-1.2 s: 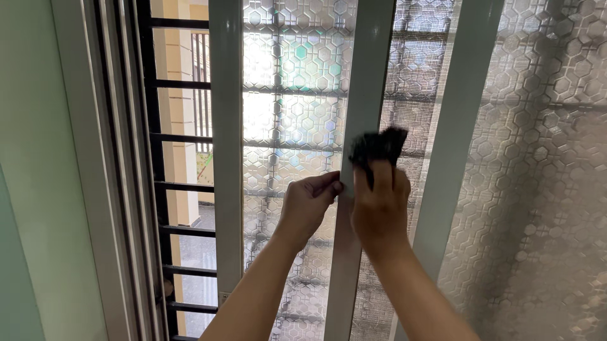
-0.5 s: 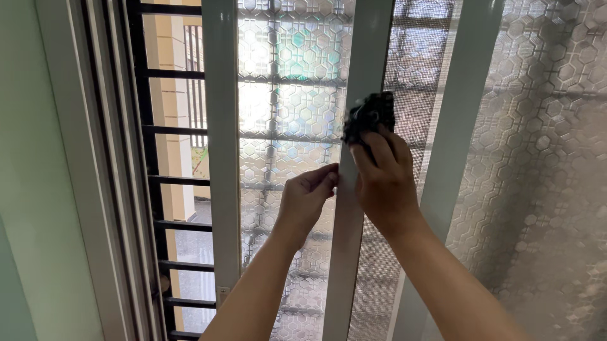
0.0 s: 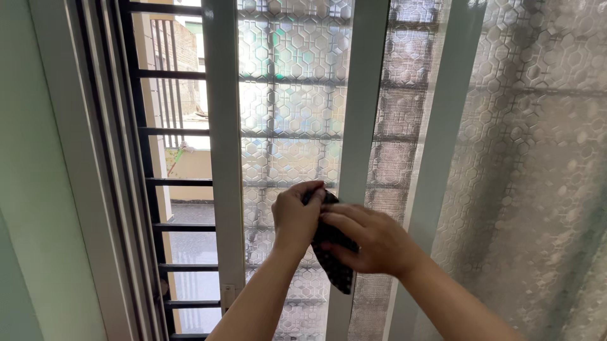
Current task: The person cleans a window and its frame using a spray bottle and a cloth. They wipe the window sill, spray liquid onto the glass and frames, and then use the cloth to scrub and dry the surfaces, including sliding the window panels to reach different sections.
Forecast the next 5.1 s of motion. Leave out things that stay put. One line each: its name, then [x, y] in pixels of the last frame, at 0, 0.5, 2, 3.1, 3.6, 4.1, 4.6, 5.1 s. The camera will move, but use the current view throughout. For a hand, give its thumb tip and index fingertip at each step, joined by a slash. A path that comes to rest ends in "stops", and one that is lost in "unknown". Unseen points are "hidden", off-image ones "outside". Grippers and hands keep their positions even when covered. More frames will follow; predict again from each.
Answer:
black patterned cloth: [334, 244] [338, 139] [342, 143] [320, 218] [331, 92] [334, 217] [324, 313] [355, 216]
left hand: [322, 189]/[320, 182] [320, 84]/[315, 84] [371, 153]/[377, 128] [351, 231]/[355, 219] [355, 101]/[361, 76] [334, 220]/[330, 205] [307, 270]/[307, 265] [324, 284]/[317, 274]
right hand: [333, 233]/[329, 210] [357, 170]/[362, 142] [369, 162]/[381, 144] [381, 170]/[373, 151] [377, 173]/[370, 154] [380, 179]/[372, 162] [327, 278]/[332, 249] [369, 228]/[366, 200]

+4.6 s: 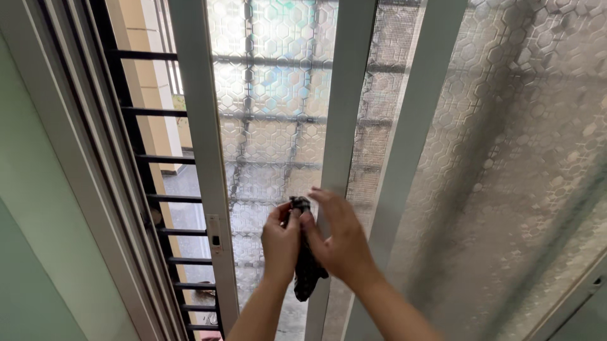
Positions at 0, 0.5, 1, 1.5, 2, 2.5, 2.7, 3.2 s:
black patterned cloth: [305, 248] [338, 155] [330, 174] [327, 184] [330, 229] [337, 176] [332, 233] [343, 156]
left hand: [294, 209]/[295, 205] [310, 222]/[305, 213] [313, 234]/[316, 222] [308, 237]/[313, 224] [309, 241]/[311, 224] stops
right hand: [307, 216]/[314, 189] [354, 169]/[351, 138] [333, 193]/[325, 176] [327, 199]/[322, 185] [325, 239]/[322, 227] [337, 199]/[330, 185] [328, 244]/[326, 232] [332, 175]/[344, 166]

